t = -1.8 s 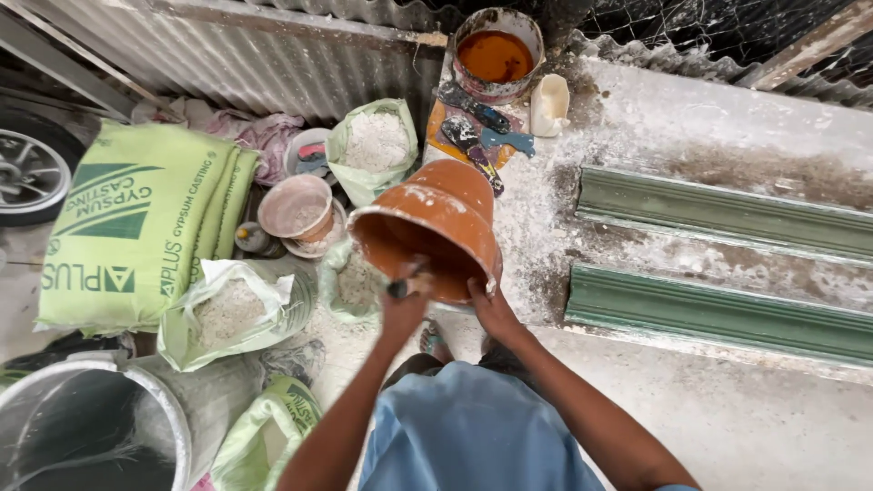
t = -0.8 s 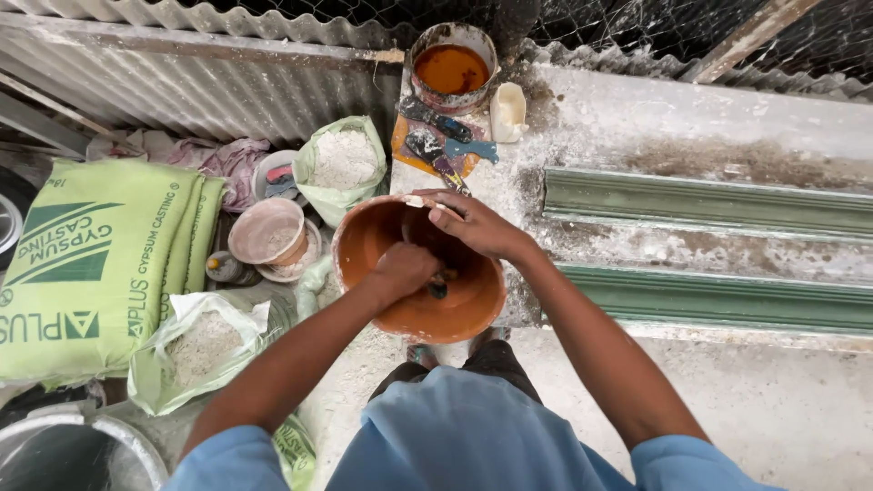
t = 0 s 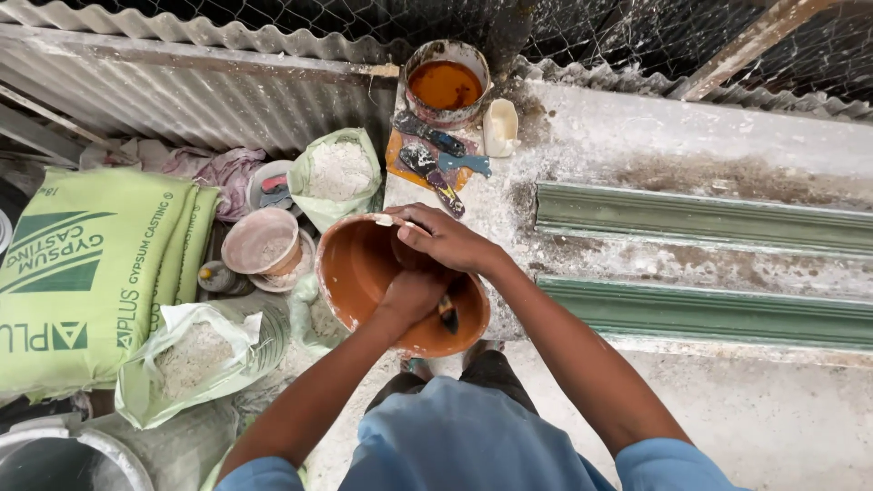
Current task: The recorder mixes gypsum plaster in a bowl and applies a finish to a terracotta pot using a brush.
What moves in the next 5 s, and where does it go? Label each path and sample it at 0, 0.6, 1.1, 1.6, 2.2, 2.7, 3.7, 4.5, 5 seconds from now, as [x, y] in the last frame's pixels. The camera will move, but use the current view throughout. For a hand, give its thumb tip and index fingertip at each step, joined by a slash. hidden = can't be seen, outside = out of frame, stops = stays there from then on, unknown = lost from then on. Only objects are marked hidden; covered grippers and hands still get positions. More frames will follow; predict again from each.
terracotta-colored pot: [402, 284] [402, 273] [401, 284] [398, 282] [394, 267] [395, 273] [494, 301] [599, 250] [573, 252]
wooden-handled paintbrush: [441, 297] [432, 284] [424, 272] [430, 284] [367, 245] [366, 248] [332, 267] [455, 63] [449, 67]
left hand: [438, 279]/[439, 273] [440, 269]/[437, 264] [417, 261]/[415, 250] [420, 272]/[426, 272] [369, 246]/[381, 225] [360, 247]/[366, 230] [348, 259]/[342, 246] [457, 68]/[459, 73] [443, 76]/[445, 83]
right hand: [401, 228]/[391, 218] [404, 217]/[392, 205] [384, 235]/[371, 221] [380, 216]/[374, 208] [388, 205]/[379, 198] [388, 205]/[378, 200] [554, 323]/[546, 303] [649, 293]/[644, 265] [632, 280]/[624, 263]

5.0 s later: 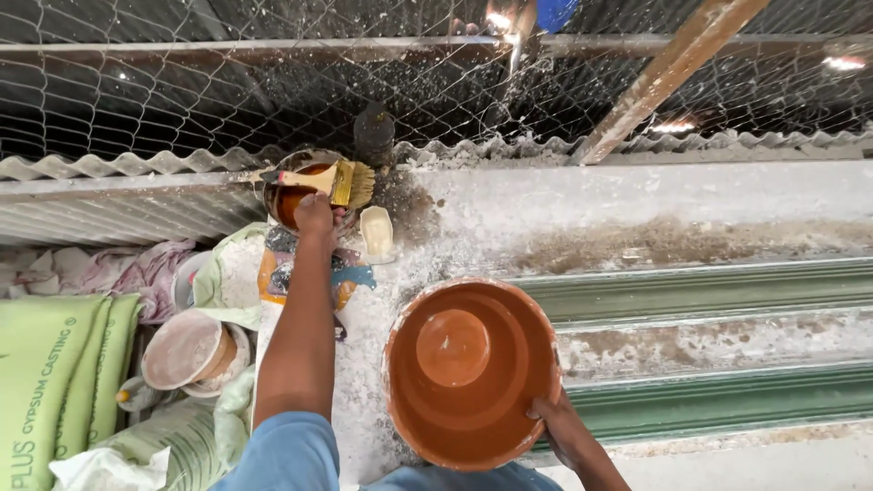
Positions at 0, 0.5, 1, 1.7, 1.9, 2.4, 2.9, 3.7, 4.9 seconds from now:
terracotta-colored pot: [472, 374] [471, 373] [474, 379] [477, 379] [474, 378] [472, 375] [470, 373] [506, 380] outside
cream plastic scoop: [377, 233] [380, 227] [381, 230] [378, 230] [384, 232] [381, 259] [378, 276] [387, 223] hidden
left hand: [321, 190]/[328, 194] [404, 258]/[388, 240] [398, 254]/[385, 254] [397, 253]/[381, 257] [402, 255]/[382, 257] [375, 269]/[367, 255] [248, 353]/[226, 354] [405, 251]/[368, 216] outside
right hand: [531, 409]/[530, 377] [529, 412]/[525, 383] [530, 420]/[527, 391] [534, 418]/[529, 393] [532, 415]/[530, 389] [531, 412]/[526, 386] [526, 410]/[524, 385] [556, 441]/[550, 406] outside

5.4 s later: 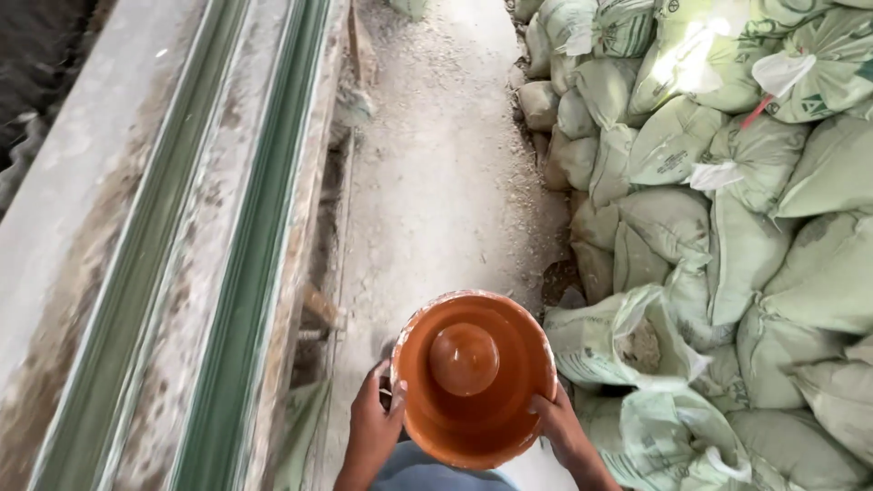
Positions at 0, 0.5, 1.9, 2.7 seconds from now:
terracotta-colored pot: [473, 378] [505, 138] outside outside
left hand: [404, 386]/[390, 360] [456, 89]/[447, 95] outside outside
right hand: [531, 404]/[522, 371] [529, 192]/[530, 186] outside outside

